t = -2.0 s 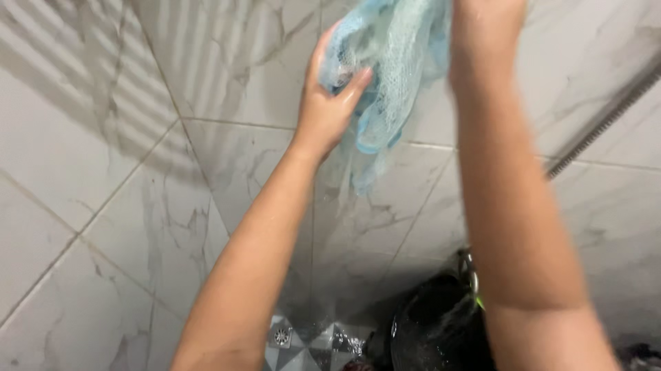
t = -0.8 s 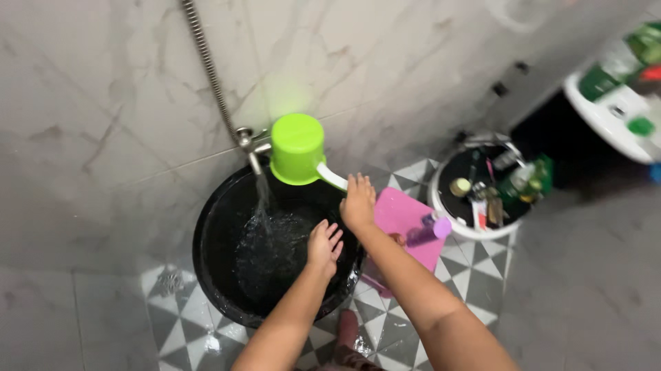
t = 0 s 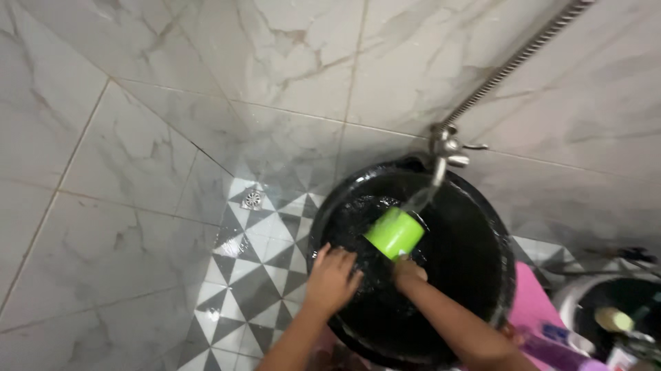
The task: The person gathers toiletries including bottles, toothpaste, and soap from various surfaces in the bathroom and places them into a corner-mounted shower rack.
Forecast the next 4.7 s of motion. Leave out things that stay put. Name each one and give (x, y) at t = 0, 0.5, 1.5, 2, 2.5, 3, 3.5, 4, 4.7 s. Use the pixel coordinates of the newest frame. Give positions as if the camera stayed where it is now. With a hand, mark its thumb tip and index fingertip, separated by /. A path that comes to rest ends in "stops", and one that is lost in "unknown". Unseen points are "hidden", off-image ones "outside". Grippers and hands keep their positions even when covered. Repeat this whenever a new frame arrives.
green plastic water dipper: (396, 233) (356, 246) outside outside outside outside outside outside outside
purple shampoo bottle: (563, 356) (563, 356) (553, 337) (549, 329) (556, 333) (585, 322) outside outside outside
left hand: (363, 272)/(356, 251) (362, 274)/(348, 248) (581, 333)/(591, 339) (528, 355)/(536, 325) (554, 344)/(556, 316) (586, 285)/(558, 264) outside outside (563, 313)/(559, 290)
right hand: (399, 271)/(401, 260) (370, 281)/(369, 276) outside (602, 357)/(604, 354) (600, 349)/(608, 352) outside outside outside outside

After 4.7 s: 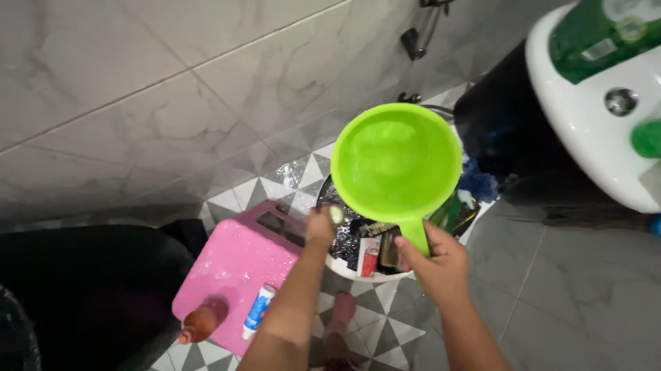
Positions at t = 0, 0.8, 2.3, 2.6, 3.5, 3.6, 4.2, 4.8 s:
green plastic water dipper: (397, 163) (285, 237) (378, 254) (409, 281) (349, 270) (316, 275) (273, 241) (305, 138)
blue and white bottle: (258, 311) (260, 260) (329, 204) (350, 198) stops
amber bottle with orange cap: (202, 321) (202, 321) (202, 321) (202, 321) hidden hidden (233, 261) (267, 166)
left hand: (339, 225)/(330, 203) (268, 239)/(276, 236) (336, 192)/(336, 189) (360, 188)/(359, 186) (285, 231)/(272, 214) (231, 308)/(209, 259) (262, 267)/(243, 238) (249, 147)/(289, 143)
right hand: (400, 240)/(402, 220) (308, 297)/(321, 280) (410, 343)/(400, 325) (421, 356)/(420, 342) (366, 354)/(364, 330) (337, 358)/(335, 337) (287, 327)/(294, 295) (316, 237)/(318, 206)

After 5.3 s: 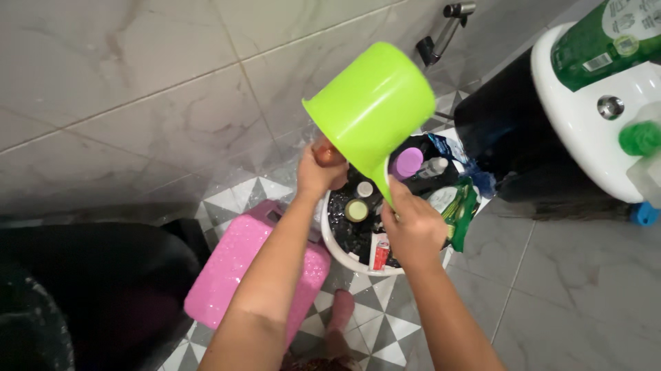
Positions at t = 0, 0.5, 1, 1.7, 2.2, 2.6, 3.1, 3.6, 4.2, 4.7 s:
green plastic water dipper: (372, 109) (460, 105) (308, 191) (184, 296) outside outside outside outside outside outside
amber bottle with orange cap: (328, 153) (347, 180) (353, 178) (362, 175) stops
pink plastic stool: (253, 276) (253, 276) (253, 276) (280, 295) outside outside outside outside outside hidden
left hand: (347, 165)/(319, 143) (357, 192)/(344, 168) (292, 240)/(257, 237) (264, 316)/(265, 320) outside outside outside outside outside (178, 364)/(194, 318)
right hand: (387, 200)/(390, 176) (414, 230)/(426, 204) (351, 261)/(352, 234) (315, 273)/(307, 257) (250, 321)/(234, 305) (156, 361)/(142, 340) (126, 283)/(134, 272) (186, 288)/(193, 281) outside outside

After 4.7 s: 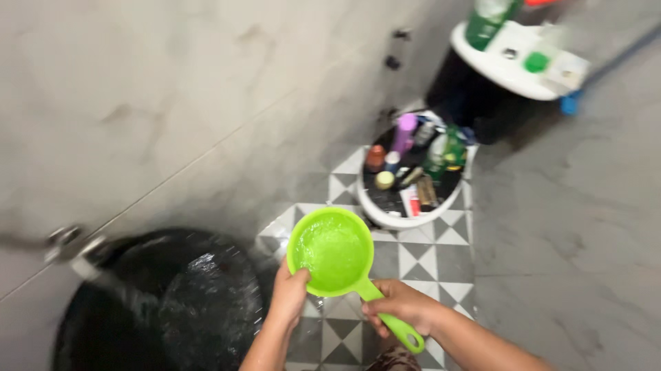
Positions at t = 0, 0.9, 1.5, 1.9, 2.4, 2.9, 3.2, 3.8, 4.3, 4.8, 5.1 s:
green plastic water dipper: (330, 251) (474, 88) (455, 48) (410, 90) (403, 124) (397, 111) stops
purple shampoo bottle: (404, 134) (401, 133) (405, 98) (377, 84) (398, 91) (404, 131) (401, 108) (408, 156) (387, 94) (356, 113) (366, 116)
blue and white bottle: (391, 162) (391, 162) (391, 162) (391, 162) (391, 162) (391, 162) (391, 162) (391, 162) (391, 162) (398, 132) (387, 147)
left hand: (307, 272)/(306, 246) (404, 153)/(385, 127) (398, 100)/(381, 95) (384, 98)/(365, 87) (406, 106)/(392, 98) (399, 146)/(394, 137) (401, 130)/(398, 121) (390, 141)/(391, 147) (396, 110)/(388, 106) (366, 126)/(357, 122) (377, 128)/(368, 124)
right hand: (364, 307)/(367, 307) (429, 146)/(434, 150) (425, 114)/(428, 116) (398, 143)/(402, 145) (393, 171)/(394, 175) (402, 144)/(404, 135) (411, 126)/(398, 128) (414, 153)/(416, 159) (402, 156)/(399, 148) (410, 137)/(410, 129) (388, 160)/(390, 150)

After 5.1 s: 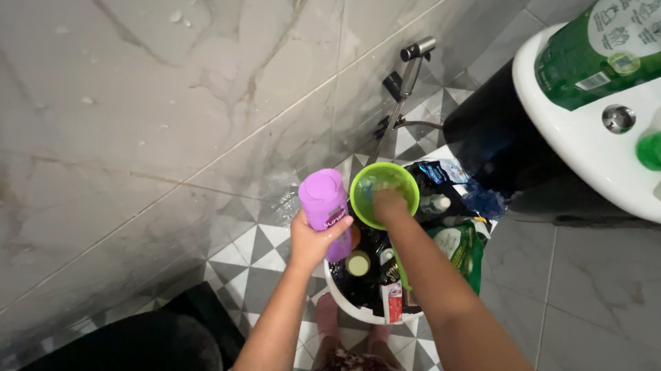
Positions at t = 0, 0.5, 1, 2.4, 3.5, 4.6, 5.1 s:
purple shampoo bottle: (326, 213) (320, 220) (353, 230) (325, 245) (325, 253) (281, 269) (315, 266)
blue and white bottle: (377, 190) (376, 192) (397, 215) (339, 195) (350, 209) (295, 220) (332, 222)
amber bottle with orange cap: (354, 236) (354, 236) (354, 236) (354, 236) hidden (370, 220) (382, 193)
small clear bottle: (435, 205) (435, 205) hidden (374, 204) (390, 234) (315, 256) (348, 259)
left hand: (347, 220)/(335, 206) (340, 225)/(331, 212) (365, 242)/(362, 215) (322, 239)/(337, 219) (318, 255)/(340, 233) (267, 277)/(296, 255) (309, 270)/(330, 247)
right hand: (374, 211)/(380, 192) (368, 201)/(381, 192) (394, 213)/(390, 205) (369, 212)/(378, 200) (396, 220)/(392, 211) (386, 225)/(395, 215) (372, 194)/(386, 178)

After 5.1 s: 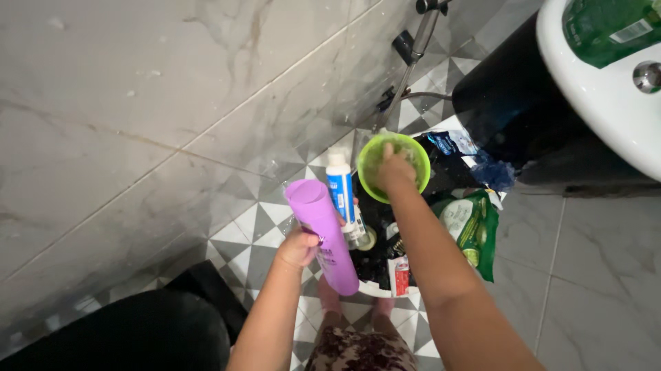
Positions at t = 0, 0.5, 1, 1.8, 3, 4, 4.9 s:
purple shampoo bottle: (322, 237) (321, 236) (323, 235) outside outside (392, 230) (376, 251)
blue and white bottle: (340, 192) (339, 190) (338, 187) (323, 333) (387, 321) (413, 200) (371, 197)
amber bottle with orange cap: (388, 165) (384, 165) (392, 157) outside outside (392, 308) (355, 282)
small clear bottle: (357, 230) (354, 227) (361, 227) hidden outside (471, 248) (417, 233)
left hand: (317, 242)/(338, 218) (313, 241)/(337, 221) (313, 234)/(338, 217) outside/(349, 361) outside/(387, 339) (364, 252)/(411, 244) (341, 228)/(372, 218)
right hand: (377, 167)/(392, 150) (379, 168)/(388, 165) (381, 178)/(399, 147) outside/(466, 302) outside/(528, 345) outside/(417, 260) (493, 167)/(493, 154)

